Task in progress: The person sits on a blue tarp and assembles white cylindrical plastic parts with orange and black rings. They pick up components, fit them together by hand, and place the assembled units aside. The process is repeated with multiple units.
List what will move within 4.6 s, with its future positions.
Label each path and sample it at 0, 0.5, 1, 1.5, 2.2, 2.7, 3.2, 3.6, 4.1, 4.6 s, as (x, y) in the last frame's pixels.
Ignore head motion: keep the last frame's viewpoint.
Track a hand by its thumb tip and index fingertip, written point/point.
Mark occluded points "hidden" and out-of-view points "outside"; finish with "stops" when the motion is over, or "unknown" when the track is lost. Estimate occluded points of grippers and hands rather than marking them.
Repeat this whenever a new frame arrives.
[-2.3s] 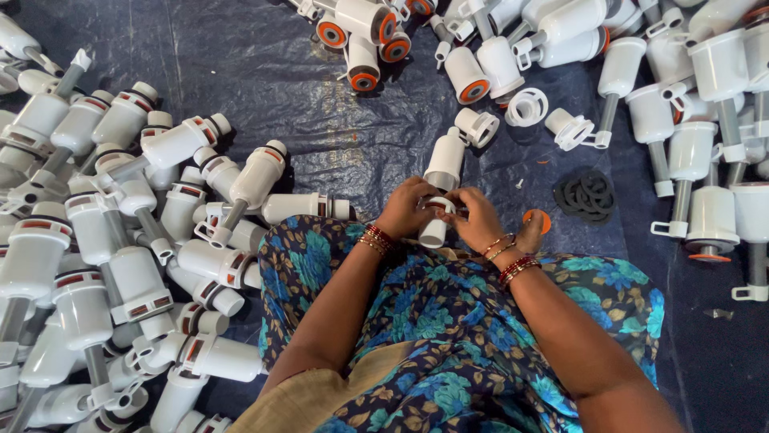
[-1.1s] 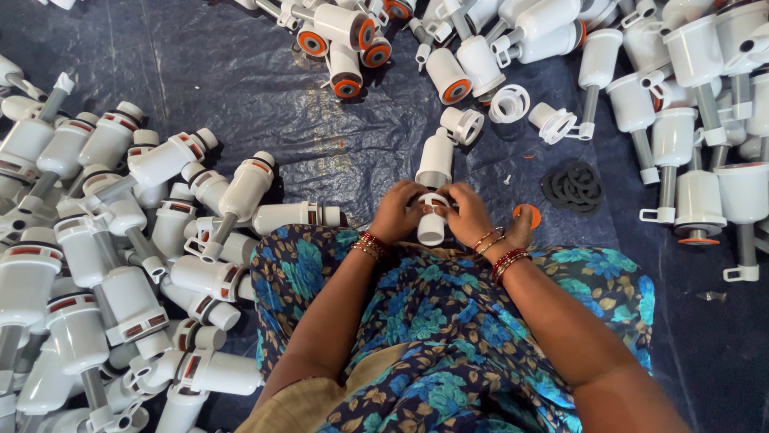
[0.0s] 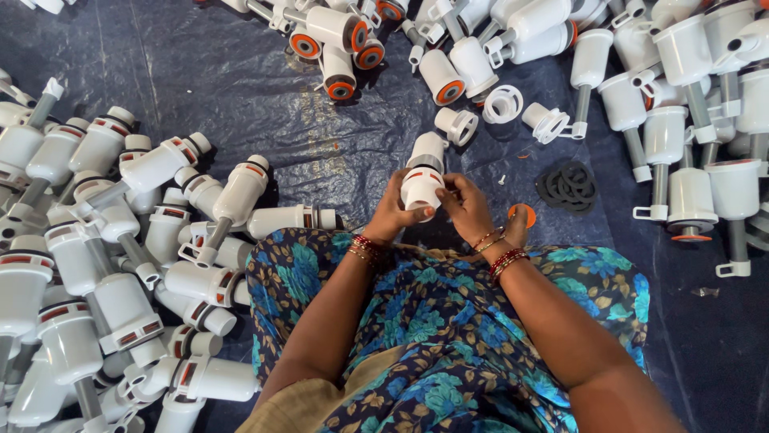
white valve body with grey stem and orange seal: (427, 154) (446, 172) (447, 197) (442, 196) (442, 202) (438, 203) (439, 203) (443, 179) (464, 168) (463, 167)
white slotted threaded cap: (421, 194) (390, 180) (385, 189) (387, 175) (409, 186) (408, 185) (406, 185) (407, 158) (427, 139) (425, 137)
left hand: (432, 211)/(416, 168) (364, 177)/(396, 161) (351, 171)/(405, 169) (385, 173)/(396, 162) (422, 191)/(423, 176) (416, 182)/(424, 179) (414, 183)/(409, 169) (427, 159)/(420, 154) (450, 138)/(443, 121) (447, 133)/(436, 124)
right hand: (435, 190)/(438, 182) (432, 205)/(470, 149) (432, 229)/(443, 164) (425, 215)/(444, 175) (419, 225)/(439, 174) (422, 231)/(442, 178) (424, 221)/(435, 181) (428, 207)/(443, 156) (440, 189)/(465, 133) (438, 190)/(468, 134)

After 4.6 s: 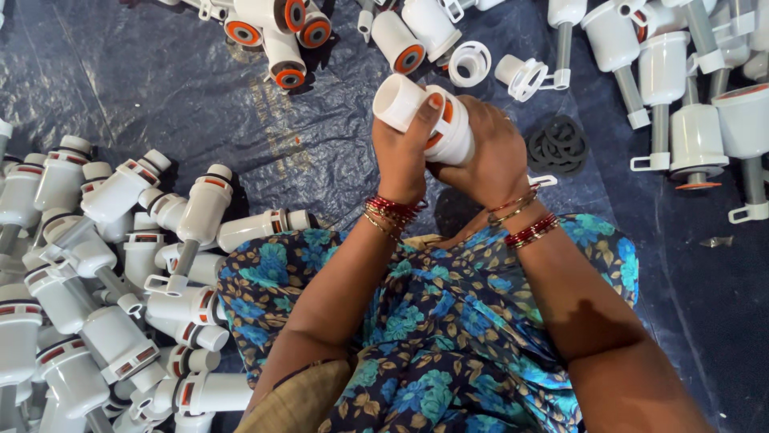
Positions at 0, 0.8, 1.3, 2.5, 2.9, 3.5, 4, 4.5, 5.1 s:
white valve body with grey stem and orange seal: (457, 137) (446, 139) (463, 147) (453, 153) (449, 160) (435, 201) (439, 161) (425, 178) (427, 183)
white slotted threaded cap: (411, 111) (398, 112) (422, 120) (407, 140) (403, 153) (407, 174) (400, 151) (388, 157) (378, 162)
left hand: (433, 102)/(422, 94) (423, 100)/(415, 91) (448, 129)/(440, 101) (436, 145)/(414, 119) (430, 151)/(409, 125) (442, 198)/(437, 162) (427, 150)/(406, 127) (425, 155)/(406, 134) (391, 163)/(381, 136)
right hand: (434, 165)/(458, 100) (427, 162)/(447, 105) (434, 178)/(447, 113) (419, 185)/(443, 121) (417, 189)/(437, 130) (422, 237)/(406, 172) (408, 191)/(421, 136) (407, 202)/(417, 147) (406, 221)/(407, 153)

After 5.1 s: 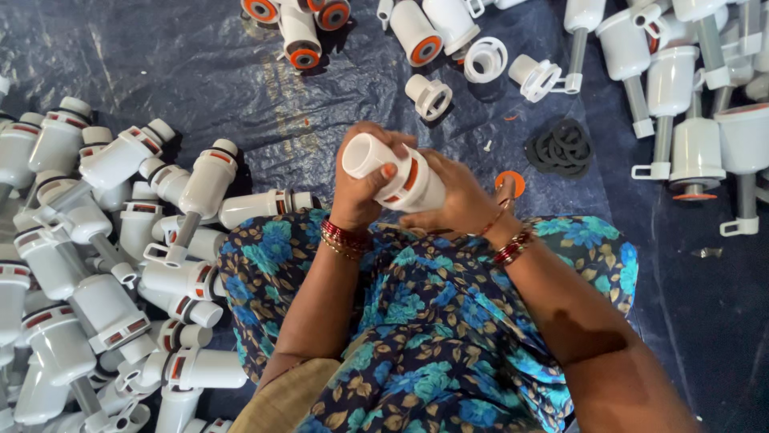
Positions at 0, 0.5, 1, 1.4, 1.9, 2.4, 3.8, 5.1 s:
white valve body with grey stem and orange seal: (424, 189) (423, 180) (418, 195) (420, 175) (423, 187) (405, 166) (436, 167) (429, 163)
white slotted threaded cap: (377, 165) (378, 165) (379, 174) (378, 163) (384, 170) (401, 167) (440, 163) (431, 144)
left hand: (389, 167)/(381, 140) (399, 163)/(390, 142) (406, 180)/(396, 158) (400, 153)/(380, 136) (409, 167)/(394, 146) (442, 166)/(419, 144) (428, 162)/(424, 139) (404, 152)/(412, 127)
right hand: (402, 225)/(406, 158) (399, 196)/(420, 148) (403, 227)/(411, 156) (392, 192)/(420, 142) (398, 211)/(413, 156) (450, 153)/(460, 109) (443, 140)/(437, 135) (423, 162)/(426, 125)

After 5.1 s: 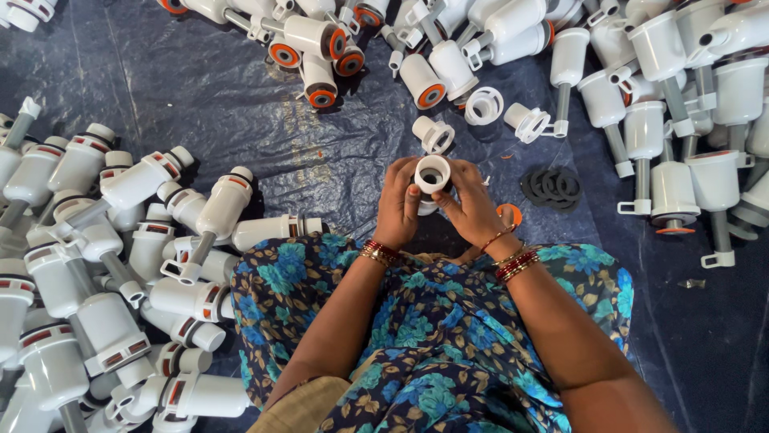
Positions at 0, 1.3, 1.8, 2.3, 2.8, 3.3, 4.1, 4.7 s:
white valve body with grey stem and orange seal: (430, 192) (372, 154) (227, 172) (20, 198) stops
white slotted threaded cap: (433, 174) (397, 163) (249, 163) (37, 164) stops
black rubber washer: (433, 180) (393, 161) (246, 162) (38, 162) stops
white valve body with grey stem and orange seal: (422, 81) (422, 81) (422, 81) (419, 55) (406, 96) (448, 137) (377, 164) (367, 166)
white slotted threaded cap: (433, 133) (433, 133) (433, 133) (433, 133) (433, 133) (432, 149) (431, 170) (440, 158)
left hand: (417, 185)/(422, 161) (409, 181)/(391, 149) (344, 160)/(329, 140) (383, 154)/(374, 144) (383, 153)/(374, 143) (418, 169)/(424, 149) (360, 159)/(363, 163) (372, 164)/(372, 159)
right hand: (433, 194)/(436, 159) (452, 179)/(453, 152) (461, 142)/(469, 130) (417, 92)/(434, 74) (420, 105)/(420, 114) (452, 165)/(461, 138) (424, 197)/(438, 152) (458, 172)/(453, 147)

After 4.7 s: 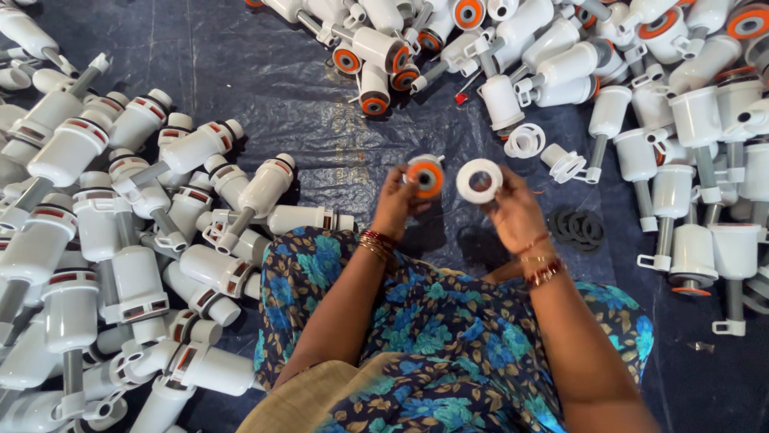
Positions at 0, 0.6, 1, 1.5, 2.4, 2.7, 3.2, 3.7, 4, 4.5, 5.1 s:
white valve body with grey stem and orange seal: (424, 176) (444, 169) (445, 166) (444, 163) (451, 157) (450, 156) (449, 156) (452, 154) (453, 155) (469, 205) (461, 204)
white slotted threaded cap: (478, 182) (465, 207) (462, 205) (457, 200) (457, 195) (452, 205) (451, 202) (453, 196) (451, 197) (406, 186) (414, 186)
left hand: (415, 176)/(414, 172) (452, 198)/(455, 187) (449, 196)/(452, 183) (442, 189)/(441, 180) (441, 186)/(441, 178) (444, 193)/(436, 181) (440, 188)/(440, 181) (458, 205)/(444, 173) (459, 211)/(446, 179) (368, 165)/(418, 167) (423, 179)/(428, 173)
right hand: (496, 198)/(494, 174) (483, 201)/(476, 190) (479, 198)/(471, 189) (473, 197)/(470, 189) (470, 198)/(471, 188) (465, 199)/(468, 184) (467, 198)/(467, 187) (468, 195)/(470, 185) (466, 199)/(467, 187) (454, 233)/(473, 183) (439, 225)/(458, 184)

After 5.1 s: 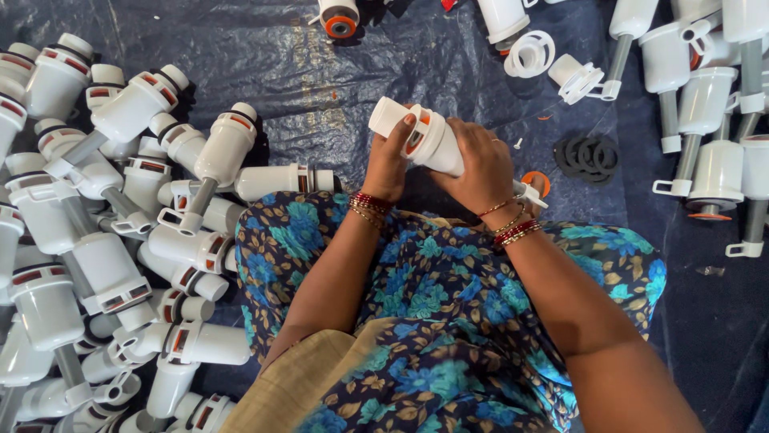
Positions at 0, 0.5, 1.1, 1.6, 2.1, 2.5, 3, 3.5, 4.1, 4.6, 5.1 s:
white valve body with grey stem and orange seal: (446, 150) (451, 153) (446, 148) (454, 161) (444, 154) (450, 164) (452, 149) (455, 141) (471, 133) (455, 169) (453, 186)
white slotted threaded cap: (401, 125) (405, 126) (400, 123) (414, 122) (411, 122) (417, 135) (413, 129) (415, 124) (440, 114) (444, 133) (431, 154)
left hand: (408, 117)/(416, 108) (421, 129)/(427, 104) (409, 112)/(410, 96) (433, 130)/(428, 103) (437, 130)/(420, 98) (442, 140)/(428, 110) (436, 130)/(418, 100) (443, 122)/(423, 101) (473, 121)/(443, 87) (466, 155)/(462, 110) (456, 169)/(453, 136)
right hand: (433, 169)/(450, 119) (435, 175)/(450, 119) (427, 176)/(445, 116) (424, 192)/(433, 123) (419, 184)/(435, 117) (420, 199)/(429, 117) (418, 181)/(441, 115) (414, 165)/(457, 106) (427, 163)/(466, 108) (424, 197)/(437, 130) (435, 217)/(424, 148)

